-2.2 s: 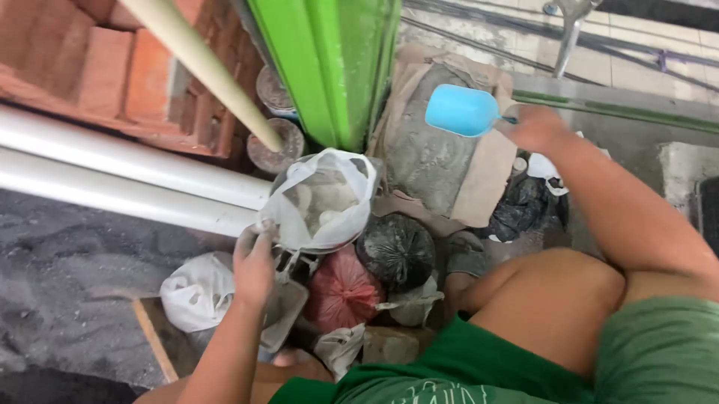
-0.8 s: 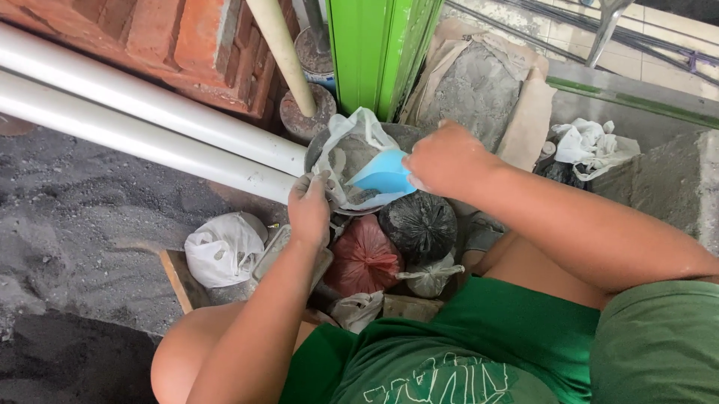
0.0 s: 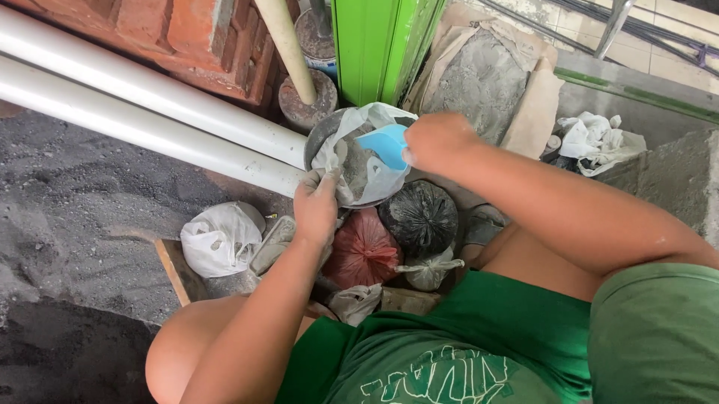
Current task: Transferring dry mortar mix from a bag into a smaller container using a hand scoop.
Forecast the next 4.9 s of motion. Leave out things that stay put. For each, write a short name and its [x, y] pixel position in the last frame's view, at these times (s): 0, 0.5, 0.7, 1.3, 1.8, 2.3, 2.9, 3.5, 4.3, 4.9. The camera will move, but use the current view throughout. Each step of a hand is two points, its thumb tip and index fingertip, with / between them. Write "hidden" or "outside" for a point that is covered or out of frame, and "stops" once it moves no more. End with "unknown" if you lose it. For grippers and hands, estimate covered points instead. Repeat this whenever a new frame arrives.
blue plastic hand scoop: [385, 145] [377, 151] [374, 153] [368, 157] [388, 140] [378, 147] [367, 152] [361, 156] [375, 151] [372, 152]
left hand: [334, 172]/[339, 187] [327, 167]/[332, 182] [332, 166]/[339, 181] [335, 164]/[341, 177] [327, 162]/[330, 176] [332, 164]/[335, 178] [331, 164]/[334, 178] [335, 164]/[339, 177] [316, 159]/[319, 174] [293, 157]/[317, 162]
right hand: [413, 150]/[426, 156] [399, 154]/[406, 148] [395, 156]/[403, 151] [388, 166]/[402, 173] [412, 143]/[423, 148] [401, 150]/[412, 160] [391, 157]/[396, 164] [381, 162]/[396, 181] [403, 149]/[403, 155] [403, 153]/[402, 158]

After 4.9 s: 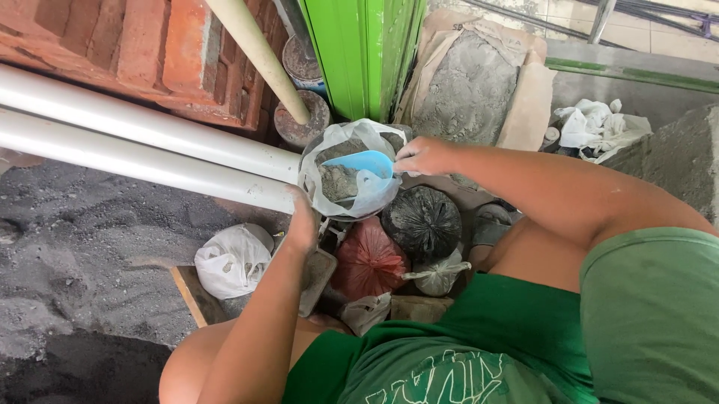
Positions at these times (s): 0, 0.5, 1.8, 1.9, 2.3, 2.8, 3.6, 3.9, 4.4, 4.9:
blue plastic hand scoop: [365, 164] [377, 151] [524, 97] [523, 95] [525, 95] [521, 104] [520, 96] [518, 93] [511, 82] [504, 71]
left hand: [285, 178]/[312, 180] [287, 161]/[314, 177] [268, 179]/[297, 180] [267, 176]/[295, 178] [270, 174]/[297, 176] [267, 174]/[294, 175] stops
right hand: [395, 162]/[396, 167] [418, 146]/[417, 153] [558, 106]/[570, 119] [560, 105]/[566, 118] [553, 102]/[564, 115] [549, 109]/[569, 116] [541, 94]/[558, 115] [538, 93]/[556, 111] [528, 82]/[550, 94] [521, 75]/[538, 94]

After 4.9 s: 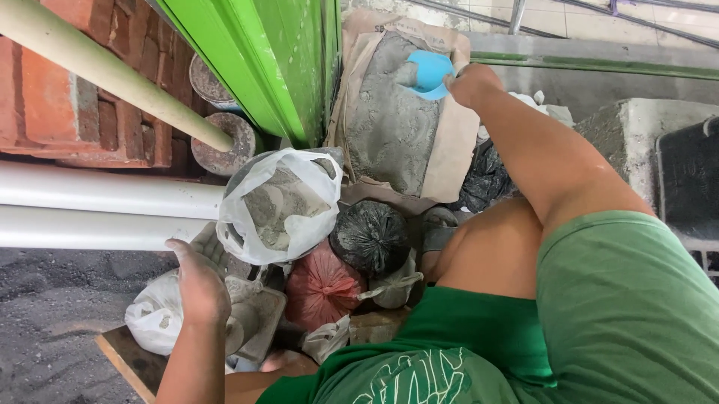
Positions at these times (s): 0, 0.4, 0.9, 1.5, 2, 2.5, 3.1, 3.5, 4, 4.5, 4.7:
blue plastic hand scoop: [428, 74] [418, 102] [432, 90] [306, 177] [285, 180] [285, 184] [297, 193] [296, 199] [290, 190] [294, 195] [289, 199]
left hand: [167, 242]/[213, 223] [176, 244]/[219, 227] [237, 236]/[239, 230] [236, 225]/[240, 222] [235, 229]/[245, 232] [240, 235]/[249, 236] [236, 237]/[248, 240] [238, 239]/[249, 243] [237, 241]/[248, 243] [235, 242]/[247, 247] [234, 246]/[245, 249]
right hand: [445, 77]/[463, 94] [438, 101]/[459, 100] [458, 105]/[463, 88] [355, 185]/[362, 177] [336, 193]/[340, 196] [332, 188]/[343, 200] [327, 199]/[345, 195] [319, 205]/[338, 195] [326, 183]/[337, 187] [315, 181]/[338, 178] [308, 191]/[338, 188]

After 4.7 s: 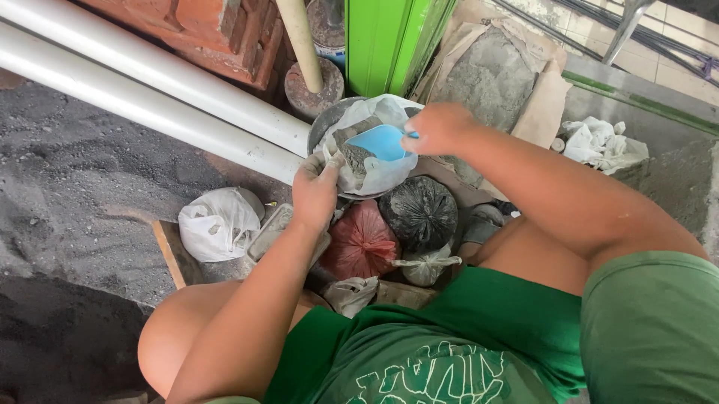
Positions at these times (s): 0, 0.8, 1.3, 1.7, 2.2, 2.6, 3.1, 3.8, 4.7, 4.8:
blue plastic hand scoop: [380, 143] [372, 145] [369, 145] [368, 148] [369, 146] [380, 137] [408, 131] [527, 115] [535, 102] [540, 102]
left hand: [336, 158]/[341, 166] [335, 154]/[339, 159] [338, 153]/[342, 157] [337, 154]/[338, 157] [339, 152]/[343, 157] [334, 151]/[340, 158] [332, 148]/[339, 157] [324, 155]/[327, 161] stops
right hand: [401, 138]/[426, 145] [394, 148]/[417, 150] [386, 150]/[413, 155] [397, 141]/[415, 155] [393, 150]/[407, 156] [413, 129]/[432, 147] [451, 118]/[464, 137] [563, 129]/[565, 142] [558, 113]/[559, 127] [561, 113]/[563, 124]

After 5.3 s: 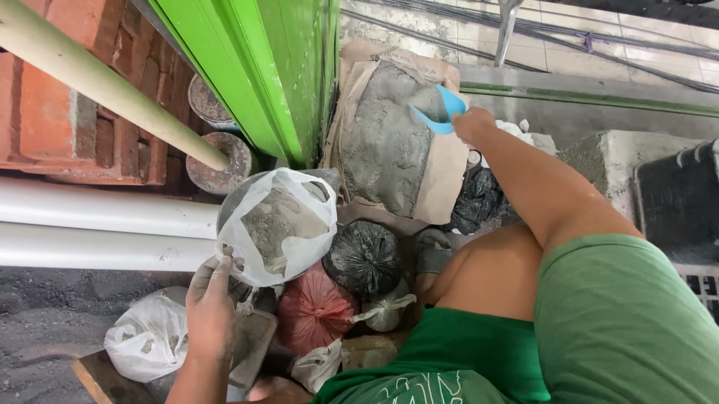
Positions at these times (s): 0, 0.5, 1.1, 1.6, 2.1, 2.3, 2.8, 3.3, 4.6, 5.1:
blue plastic hand scoop: [442, 110] [424, 96] [420, 100] [415, 97] [424, 102] [423, 107] [419, 124] [416, 137] [395, 115] [411, 79]
left hand: [224, 260]/[232, 261] [221, 260]/[233, 258] [223, 259]/[236, 260] [222, 261]/[233, 263] [223, 261]/[230, 251] [227, 261]/[232, 251] [230, 260]/[236, 252] [231, 262]/[239, 257] [229, 257]/[233, 250] [234, 251]/[234, 244]
right hand: [458, 117]/[463, 133] [438, 103]/[443, 119] [452, 119]/[438, 111] [425, 105]/[436, 118] [434, 109]/[447, 118] [436, 112]/[450, 122] [438, 130]/[452, 132] [451, 158]/[439, 148] [426, 131]/[421, 124] [443, 117]/[433, 94]

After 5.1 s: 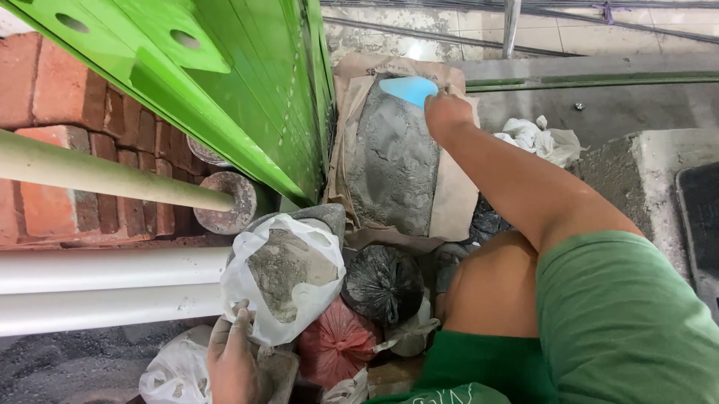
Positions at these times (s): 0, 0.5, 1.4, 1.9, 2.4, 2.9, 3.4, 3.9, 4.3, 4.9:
blue plastic hand scoop: [410, 91] [393, 117] [423, 135] [398, 160] [354, 205] [279, 229] [286, 233] [289, 245] [286, 253] [291, 263]
open white plastic bag of mortar mix: [282, 277] [282, 278] [285, 292] [285, 292] [285, 292] [275, 290] [275, 291] [278, 298] stops
left hand: [241, 313]/[242, 302] [243, 312]/[246, 300] [174, 372]/[171, 367] unknown
right hand: [449, 128]/[436, 103] [429, 137]/[422, 123] [469, 147]/[445, 117] unknown

